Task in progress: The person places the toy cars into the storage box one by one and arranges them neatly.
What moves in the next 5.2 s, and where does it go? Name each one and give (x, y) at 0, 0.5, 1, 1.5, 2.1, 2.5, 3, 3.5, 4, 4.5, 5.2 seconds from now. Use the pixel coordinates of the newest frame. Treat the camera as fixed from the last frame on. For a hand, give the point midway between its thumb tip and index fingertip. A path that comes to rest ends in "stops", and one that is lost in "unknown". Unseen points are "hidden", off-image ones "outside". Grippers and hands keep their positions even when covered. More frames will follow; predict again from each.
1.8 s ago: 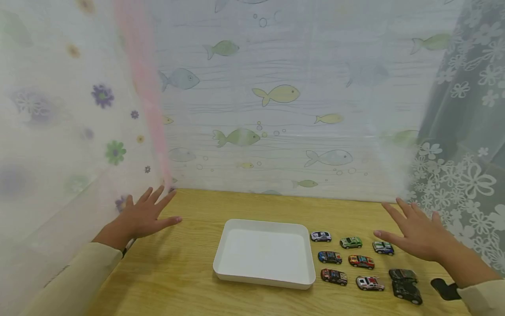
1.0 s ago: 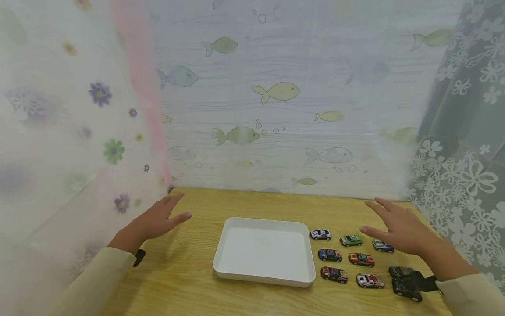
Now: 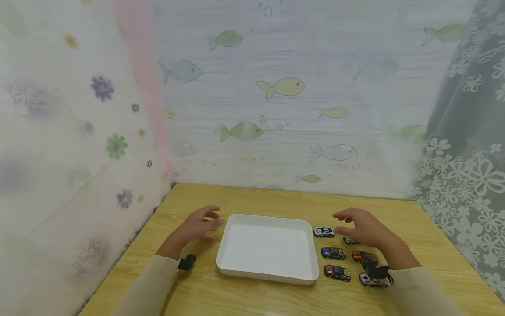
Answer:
white and blue toy car: (324, 233) (324, 233) (324, 233) (324, 233) (323, 230) (322, 225) (306, 218) (288, 221) (271, 224) (258, 226) (246, 230)
left hand: (219, 214) (225, 223) stops
right hand: (330, 223) (325, 226) (326, 230) (324, 233) (324, 232) (322, 226) (307, 221) (289, 223) (272, 226) (260, 229) (248, 232)

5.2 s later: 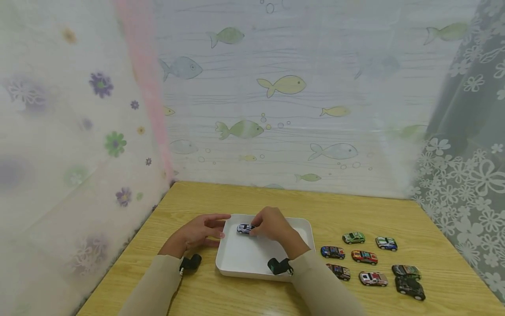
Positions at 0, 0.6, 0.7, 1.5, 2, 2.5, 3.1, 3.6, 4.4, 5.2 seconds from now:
right hand: (248, 231) (246, 231) (245, 231) (246, 231) (254, 226) (281, 224) (309, 229) (328, 235) (331, 246) (331, 252)

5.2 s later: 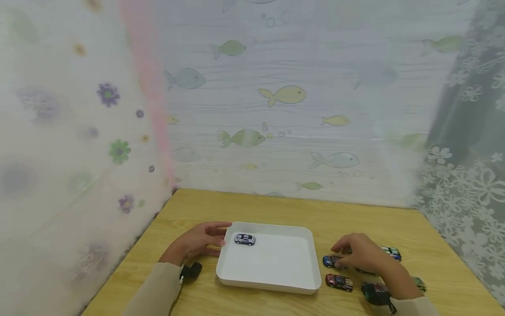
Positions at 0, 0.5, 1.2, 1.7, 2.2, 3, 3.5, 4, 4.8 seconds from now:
dark blue toy car: (334, 262) (333, 261) (332, 253) (325, 246) (307, 239) (283, 230) (267, 230) (258, 232) (244, 247)
right hand: (330, 259) (330, 262) (328, 254) (322, 246) (305, 239) (281, 228) (265, 229) (255, 232) (241, 245)

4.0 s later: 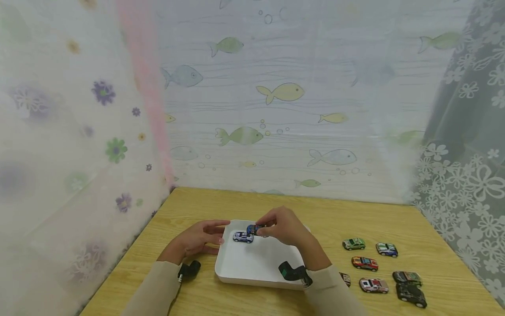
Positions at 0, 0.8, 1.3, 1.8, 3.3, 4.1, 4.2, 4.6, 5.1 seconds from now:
dark blue toy car: (256, 230) (243, 245) (241, 251) stops
right hand: (254, 230) (240, 243) (237, 248) (237, 249) (239, 245) (270, 236) (276, 235) (296, 236) (313, 244)

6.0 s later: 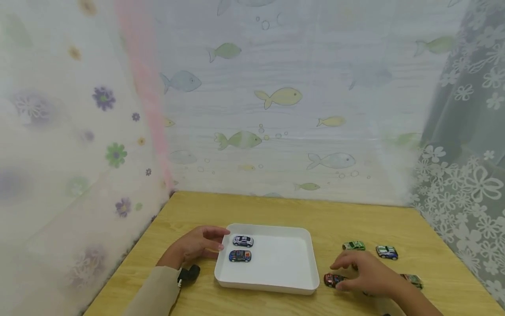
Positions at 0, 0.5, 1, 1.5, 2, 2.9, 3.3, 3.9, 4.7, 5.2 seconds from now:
dark red and black toy car: (336, 281) (337, 281) (337, 281) (337, 274) (333, 264) (305, 256) (291, 254) (275, 251) (257, 253) (251, 256)
right hand: (331, 277) (331, 281) (331, 280) (330, 274) (328, 266) (300, 258) (287, 256) (271, 253) (253, 255) (245, 256)

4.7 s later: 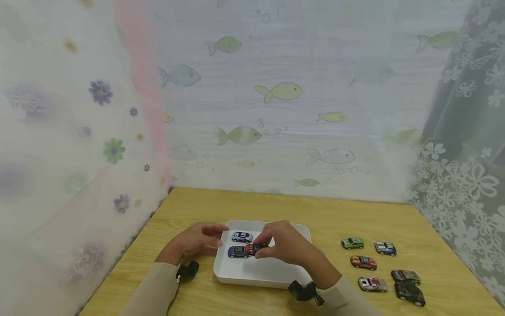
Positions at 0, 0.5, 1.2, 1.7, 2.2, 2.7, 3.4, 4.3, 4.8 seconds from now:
dark red and black toy car: (256, 250) (250, 252) (240, 260) (235, 266) stops
right hand: (252, 251) (244, 253) (237, 260) (232, 266) (232, 267) (232, 266) (255, 248) (298, 232) (320, 223)

